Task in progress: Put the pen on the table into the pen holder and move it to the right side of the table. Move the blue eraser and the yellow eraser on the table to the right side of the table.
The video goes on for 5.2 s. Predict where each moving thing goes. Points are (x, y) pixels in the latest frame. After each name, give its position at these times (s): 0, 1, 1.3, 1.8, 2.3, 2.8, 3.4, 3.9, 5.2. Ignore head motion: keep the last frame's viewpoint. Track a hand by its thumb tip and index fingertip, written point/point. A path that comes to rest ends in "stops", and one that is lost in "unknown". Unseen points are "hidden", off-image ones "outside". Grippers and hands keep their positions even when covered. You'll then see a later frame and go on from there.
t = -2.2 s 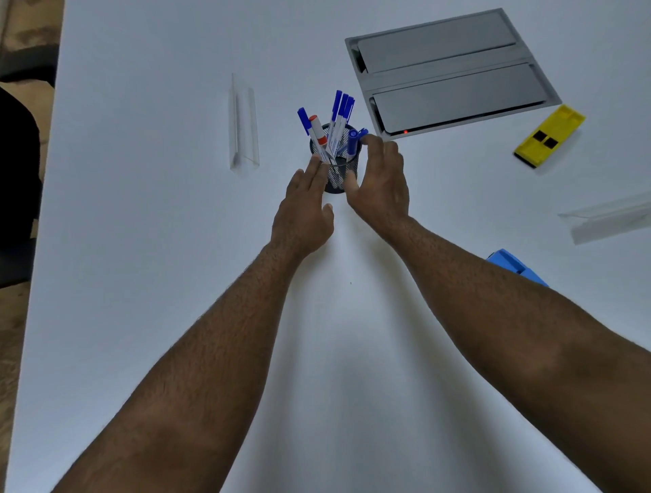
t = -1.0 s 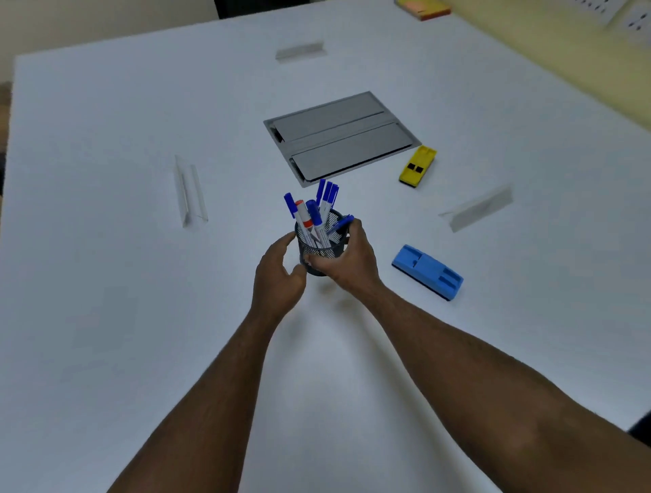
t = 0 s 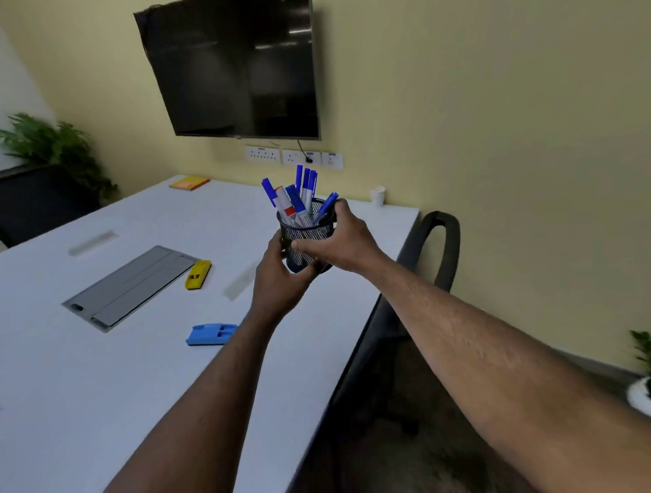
black mesh pen holder with markers: (306, 237) (591, 156) (531, 141) (435, 152) (399, 160) (366, 180) (335, 189) (323, 190) (318, 191)
left hand: (337, 259)/(309, 219) (607, 170)/(574, 150) (545, 152)/(516, 138) (448, 156)/(420, 149) (397, 181)/(373, 174) (357, 216)/(334, 213) (343, 236)/(318, 226) (343, 235)/(317, 226) (310, 223)/(293, 223)
right hand: (302, 240)/(330, 213) (582, 149)/(604, 137) (524, 139)/(541, 125) (435, 146)/(438, 136) (398, 160)/(398, 146) (365, 182)/(365, 170) (331, 191)/(333, 181) (319, 193)/(322, 183) (312, 205)/(310, 209)

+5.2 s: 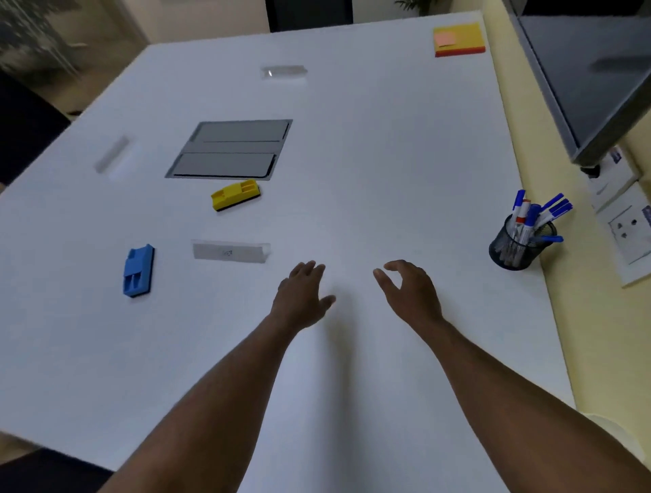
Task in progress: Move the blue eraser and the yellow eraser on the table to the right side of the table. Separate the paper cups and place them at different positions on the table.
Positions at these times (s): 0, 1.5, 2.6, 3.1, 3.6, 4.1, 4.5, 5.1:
blue eraser: (138, 270) (139, 258) (320, 254) (409, 301) (454, 297) (500, 291) (501, 305) (493, 302)
yellow eraser: (236, 194) (234, 195) (407, 258) (529, 301) (536, 309) stops
white paper cup: (613, 435) (613, 435) (613, 435) (613, 435) (613, 435) (613, 435) (590, 429) (428, 342)
left hand: (327, 292)/(313, 260) (153, 266)/(134, 256) (327, 274)/(324, 249) (407, 321)/(411, 294) (462, 320)/(456, 300) (519, 318)/(499, 298) (506, 329)/(497, 306) (431, 391)/(417, 318)
right hand: (374, 271)/(381, 268) (243, 201)/(243, 183) (406, 279)/(431, 265) (526, 327)/(559, 324) (518, 339)/(549, 338) (563, 447)/(599, 444) (566, 453)/(572, 452) (432, 343)/(425, 339)

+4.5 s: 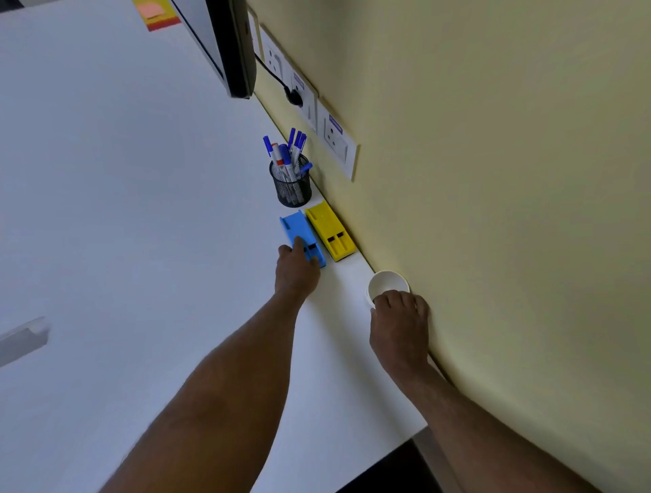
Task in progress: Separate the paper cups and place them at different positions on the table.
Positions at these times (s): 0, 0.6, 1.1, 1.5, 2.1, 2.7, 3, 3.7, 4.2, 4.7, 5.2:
white paper cup: (388, 290) (245, 310) (134, 413) (92, 440) (46, 428) (36, 415) (32, 327) (13, 329) hidden hidden hidden
white paper cup: hidden (237, 320) (127, 428) (80, 456) (34, 445) (22, 433) outside outside outside hidden hidden
left hand: (314, 255)/(301, 241) (266, 346)/(222, 295) (162, 419)/(99, 395) (117, 444)/(55, 421) (68, 437)/(16, 409) (48, 433)/(2, 416) outside outside outside unknown
right hand: (380, 316)/(382, 313) (242, 308)/(239, 308) (130, 395)/(142, 417) (86, 424)/(91, 439) (34, 418)/(52, 420) (19, 395)/(37, 399) (34, 325)/(37, 321) outside outside unknown

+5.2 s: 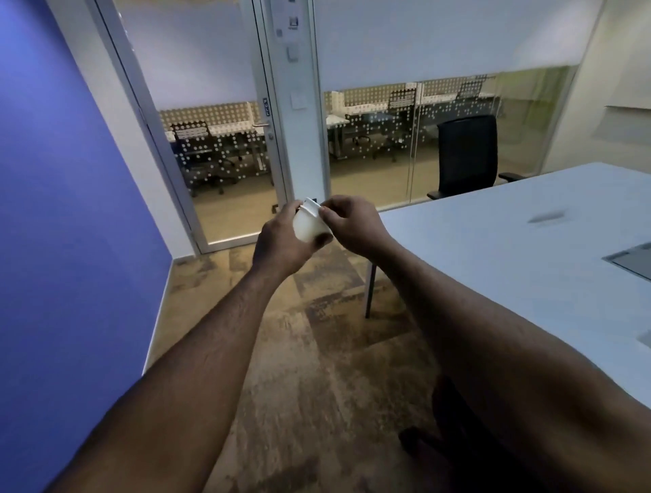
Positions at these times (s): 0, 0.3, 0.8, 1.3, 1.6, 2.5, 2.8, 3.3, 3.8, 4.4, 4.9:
white paper cup: (311, 211) (270, 217) (255, 185) (277, 171) (290, 155) (365, 136) (393, 140) (438, 146) (496, 188) (518, 203) (502, 174)
white paper cup: (307, 226) (271, 232) (256, 201) (280, 187) (295, 171) (369, 153) (396, 157) (433, 163) (473, 180) (478, 184) (469, 175)
left hand: (331, 234)/(300, 199) (291, 236)/(268, 212) (271, 202)/(257, 188) (289, 187)/(284, 177) (301, 173)/(301, 164) (372, 154)/(378, 149) (397, 158)/(404, 154) (431, 164)/(443, 160) (469, 180)/(484, 179) (475, 184)/(489, 184) (465, 175)/(479, 174)
right hand: (322, 207)/(318, 213) (280, 214)/(278, 219) (264, 191)/(263, 196) (287, 180)/(286, 184) (300, 168)/(300, 172) (374, 150)/(373, 152) (400, 156)/(399, 158) (446, 158)/(448, 161) (495, 199)/(496, 203) (513, 214)/(517, 217) (486, 172)/(491, 176)

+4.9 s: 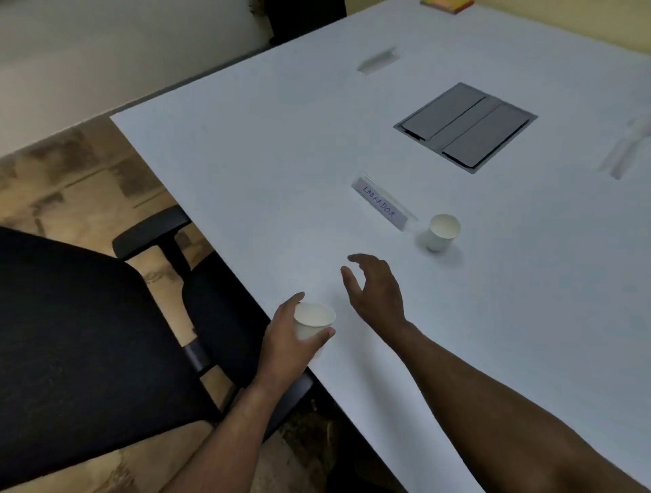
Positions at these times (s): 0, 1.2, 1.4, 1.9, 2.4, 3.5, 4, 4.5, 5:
white paper cup: (313, 320) outside outside outside outside (19, 38) (116, 4) outside (290, 29)
left hand: (331, 333)/(300, 295) outside outside outside outside (20, 50)/(16, 35) (113, 11)/(123, 0) (205, 3)/outside (285, 47)/(307, 41)
right hand: (338, 274)/(343, 265) outside outside outside outside (18, 38)/(25, 40) outside/(122, 7) outside/(215, 4) (283, 30)/(288, 35)

